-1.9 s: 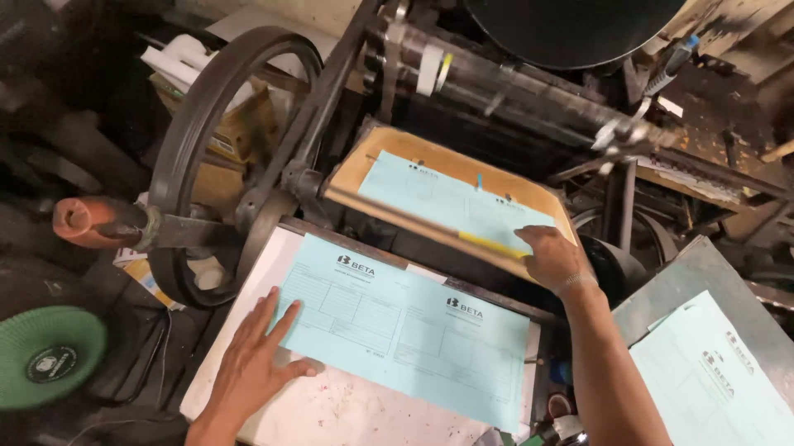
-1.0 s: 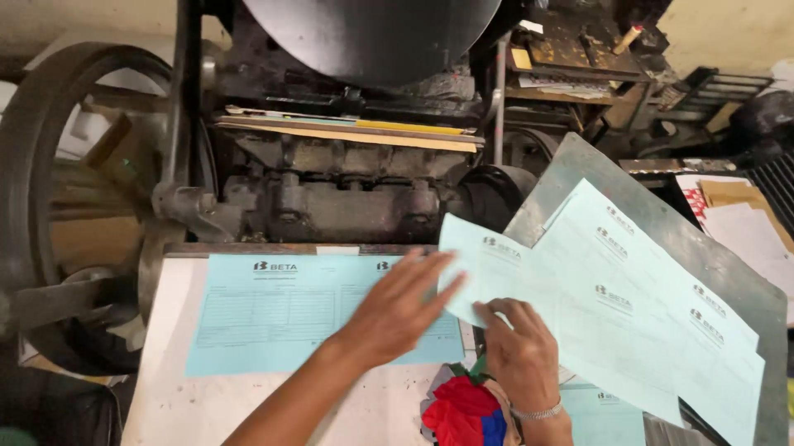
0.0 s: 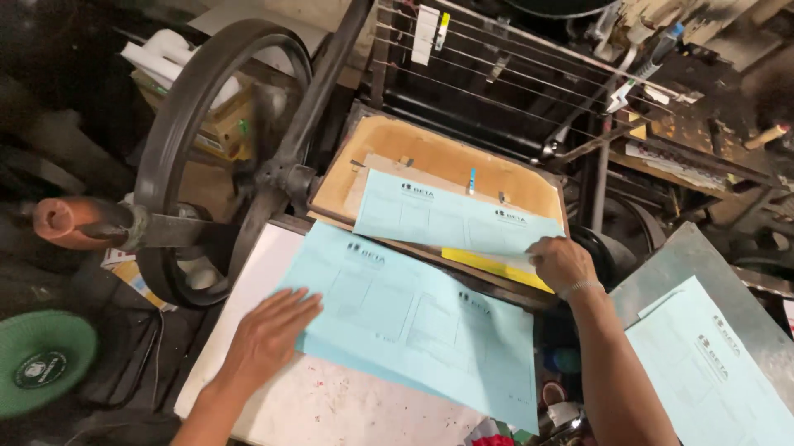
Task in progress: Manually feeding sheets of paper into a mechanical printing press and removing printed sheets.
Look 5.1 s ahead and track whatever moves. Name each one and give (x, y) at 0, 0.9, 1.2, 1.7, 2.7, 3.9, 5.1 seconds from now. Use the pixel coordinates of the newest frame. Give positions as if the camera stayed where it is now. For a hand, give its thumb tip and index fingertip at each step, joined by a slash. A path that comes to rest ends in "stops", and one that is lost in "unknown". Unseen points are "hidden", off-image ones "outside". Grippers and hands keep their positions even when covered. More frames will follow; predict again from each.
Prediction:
light blue printed form: (416, 320) (474, 345) (474, 345) (474, 345) hidden hidden hidden
light blue printed form: (459, 225) hidden hidden (474, 224) (407, 330) (407, 330) hidden
light blue printed form: (707, 384) outside outside (588, 345) (457, 189) (478, 218) (407, 337)
light blue printed form: hidden hidden hidden hidden (681, 349) (591, 363) hidden
left hand: (291, 322)/(319, 302) (322, 369)/(304, 291) (493, 379)/(511, 330) (436, 257)/(445, 212) (305, 373)/(281, 309) (432, 260)/(444, 226) (300, 363)/(285, 310)
right hand: (539, 258)/(532, 252) (661, 431)/(683, 414) (631, 417)/(634, 397) outside/(641, 441) (545, 305)/(550, 286) outside/(660, 440) (581, 339)/(603, 315)

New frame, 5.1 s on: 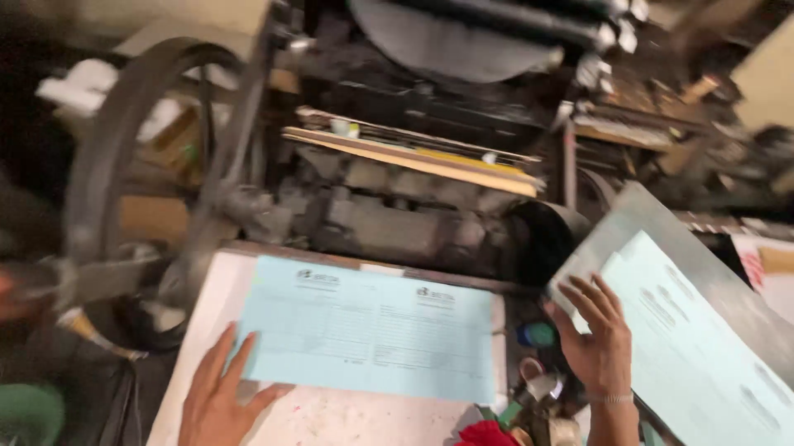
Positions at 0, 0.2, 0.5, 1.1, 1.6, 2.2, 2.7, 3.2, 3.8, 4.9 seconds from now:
light blue printed form: hidden hidden hidden (426, 230) (372, 331) (392, 351) (392, 351) (392, 351) (392, 351) hidden
light blue printed form: (701, 359) (701, 359) (757, 435) (539, 334) (415, 232) hidden hidden (443, 189) (393, 296) (379, 329)
light blue printed form: hidden hidden hidden hidden (690, 387) (690, 387) (690, 387) (630, 374) (436, 228) hidden
light blue printed form: hidden hidden hidden hidden hidden hidden hidden hidden (672, 343) (697, 406)
left hand: (277, 388)/(252, 338) (266, 389)/(238, 334) (377, 354)/(367, 307) (382, 260)/(381, 219) (254, 355)/(281, 329) (297, 390)/(262, 333) (330, 380)/(308, 327) (496, 339)/(501, 336) (282, 317)/(307, 293) (314, 363)/(294, 303)
right hand: (546, 309)/(563, 281) (609, 395)/(644, 367) (604, 395)/(606, 376) (609, 423)/(602, 410) (504, 261)/(497, 256) (547, 319)/(561, 294) (639, 408)/(667, 388) (624, 420)/(617, 401) (511, 264)/(505, 257) (623, 386)/(631, 366)

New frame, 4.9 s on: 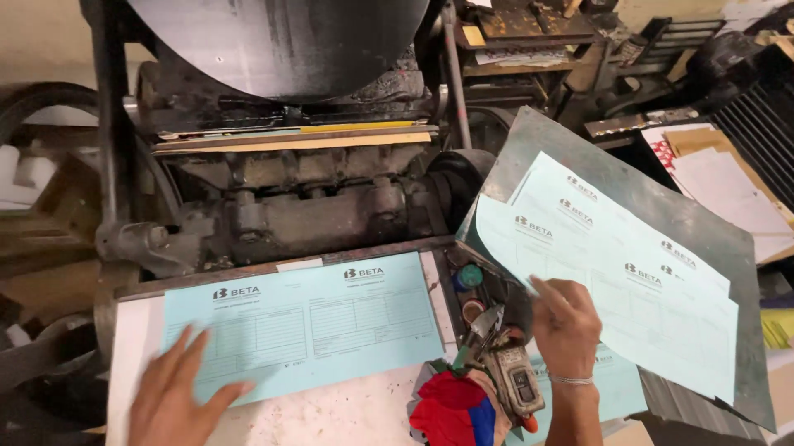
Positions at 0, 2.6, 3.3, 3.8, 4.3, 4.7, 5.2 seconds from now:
light blue printed form: hidden (413, 304) (413, 304) (299, 352) stops
light blue printed form: (595, 291) hidden hidden (574, 217) (586, 269) (636, 299) (620, 307)

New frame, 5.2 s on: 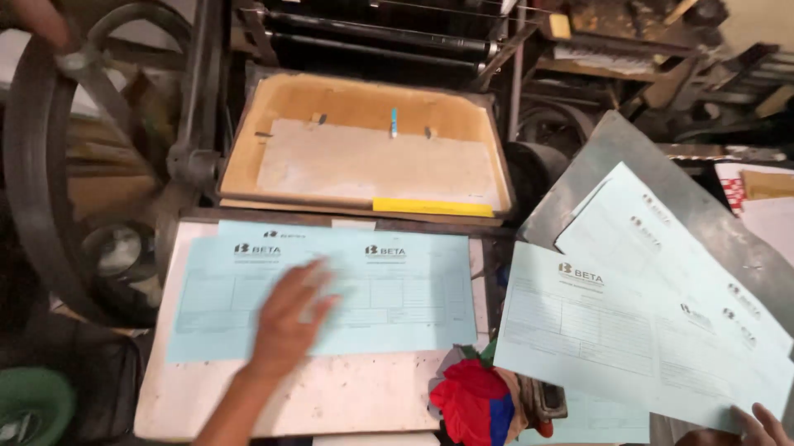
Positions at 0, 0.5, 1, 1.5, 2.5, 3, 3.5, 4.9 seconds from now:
light blue printed form: (329, 295) (316, 295) (293, 324) (293, 324) (293, 324) (293, 324) (293, 324) hidden
light blue printed form: (633, 341) (570, 290) (635, 345) (598, 318) (406, 207) (323, 182) hidden (321, 307)
light blue printed form: (622, 281) (622, 281) (622, 281) (622, 281) (622, 281) (622, 281) (634, 341) (356, 183)
large black flywheel: (105, 167) (105, 167) hidden hidden (94, 188) (60, 200) stops
left hand: (334, 300)/(328, 275) (231, 365)/(183, 318) unknown
right hand: (714, 420)/(726, 401) (591, 345)/(589, 322) (599, 374)/(622, 344) (566, 345)/(570, 321) (468, 258)/(460, 250) (400, 239)/(398, 214) (560, 349)/(578, 328) (440, 206)/(438, 200)

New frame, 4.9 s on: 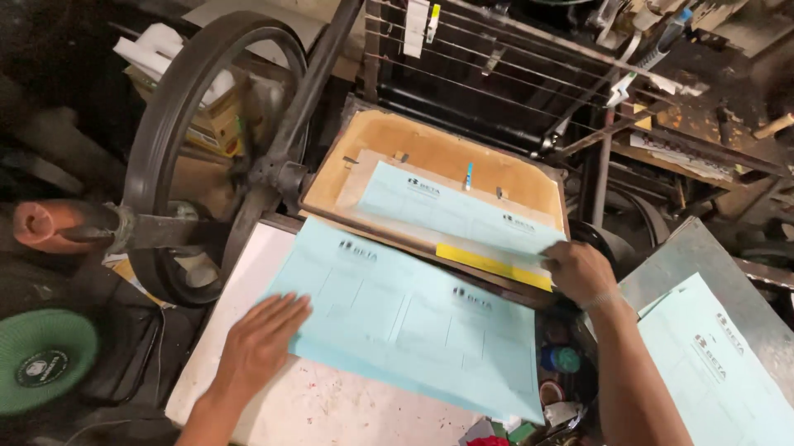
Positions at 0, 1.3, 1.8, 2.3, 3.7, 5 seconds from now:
light blue printed form: (416, 322) (420, 346) (420, 346) hidden hidden hidden
light blue printed form: (462, 217) hidden (458, 224) (403, 339) (394, 337) hidden
light blue printed form: (713, 378) outside (571, 326) (452, 216) (485, 186) (485, 186)
light blue printed form: hidden hidden hidden (694, 390) (593, 366) hidden
left hand: (283, 327)/(308, 309) (582, 437)/(601, 402) (421, 262)/(420, 212) (280, 346)/(304, 325) (497, 331)/(505, 323) unknown
right hand: (548, 264)/(546, 258) outside outside/(659, 437) (538, 260)/(534, 255) outside (550, 327)/(571, 305)

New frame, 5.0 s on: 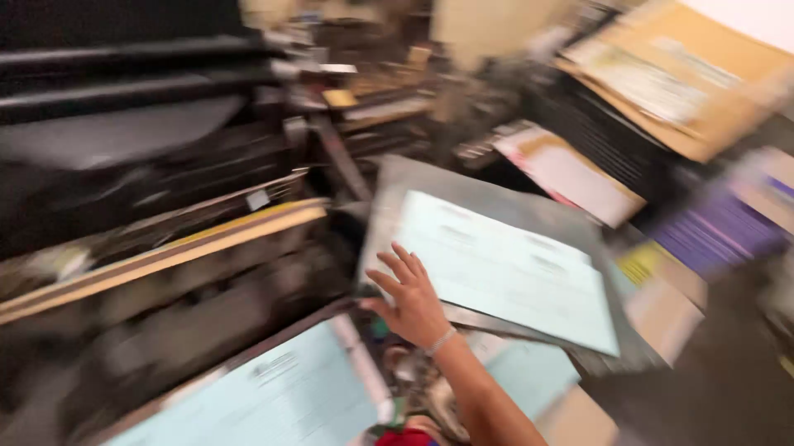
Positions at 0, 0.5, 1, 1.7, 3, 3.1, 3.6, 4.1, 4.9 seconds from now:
light blue printed form: hidden hidden (273, 276) (265, 414) outside outside outside hidden hidden
light blue printed form: (509, 275) (518, 293) (433, 347) (258, 269) hidden hidden (257, 335) (258, 415) (258, 415)
light blue printed form: hidden hidden (533, 279) (533, 279) (493, 333) (464, 305) (317, 266) (232, 279) (226, 262)
light blue printed form: hidden hidden hidden hidden hidden hidden (470, 280) (470, 280) (514, 314)
right hand: (366, 304)/(368, 275) (475, 322)/(472, 308) (532, 402)/(524, 393) (327, 263)/(324, 261) (470, 383)/(447, 362) (508, 377)/(497, 363) (390, 284)/(379, 281) (301, 287)/(290, 271) (466, 337)/(453, 318)

